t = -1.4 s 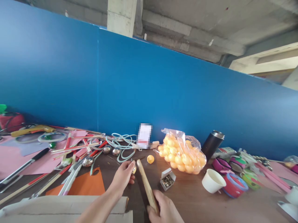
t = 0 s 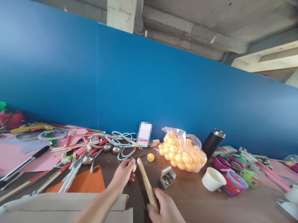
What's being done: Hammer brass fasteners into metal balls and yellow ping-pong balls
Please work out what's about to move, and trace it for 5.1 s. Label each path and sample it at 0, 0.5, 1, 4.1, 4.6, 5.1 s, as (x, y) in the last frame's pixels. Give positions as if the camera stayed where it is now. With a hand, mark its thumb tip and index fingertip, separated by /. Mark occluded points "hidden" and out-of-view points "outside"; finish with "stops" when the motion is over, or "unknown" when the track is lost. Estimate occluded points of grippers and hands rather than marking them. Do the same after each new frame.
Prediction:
ping-pong ball studded with brass tacks: (134, 167) (134, 167) (134, 167) (124, 160) (126, 160) (127, 162)
hammer with wooden handle: (147, 184) (147, 185) (148, 185) hidden hidden (149, 191)
left hand: (136, 159)/(135, 164) (136, 158)/(135, 164) (136, 159)/(135, 163) (123, 153)/(126, 155) (124, 154)/(127, 154) (127, 154)/(129, 154)

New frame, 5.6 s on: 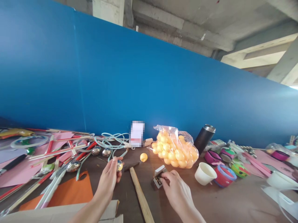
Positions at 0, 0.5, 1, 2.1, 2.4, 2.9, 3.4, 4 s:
ping-pong ball studded with brass tacks: (119, 165) (120, 166) (121, 166) (122, 167) (122, 167) (130, 170) (143, 183) (143, 186)
brass tack: hidden hidden hidden hidden (160, 175) (155, 178) (145, 188) (145, 187)
left hand: (118, 159)/(122, 158) (119, 158)/(123, 159) (119, 159)/(124, 159) (122, 159)/(125, 160) (122, 159)/(125, 160) (128, 160)/(134, 161) (141, 176)/(149, 176) (143, 175)/(148, 180)
right hand: (165, 178)/(163, 180) (164, 175)/(163, 179) (157, 178)/(156, 180) (163, 178)/(163, 181) (165, 175)/(164, 180) (158, 177)/(160, 184) (148, 188)/(147, 190) (148, 186)/(148, 190)

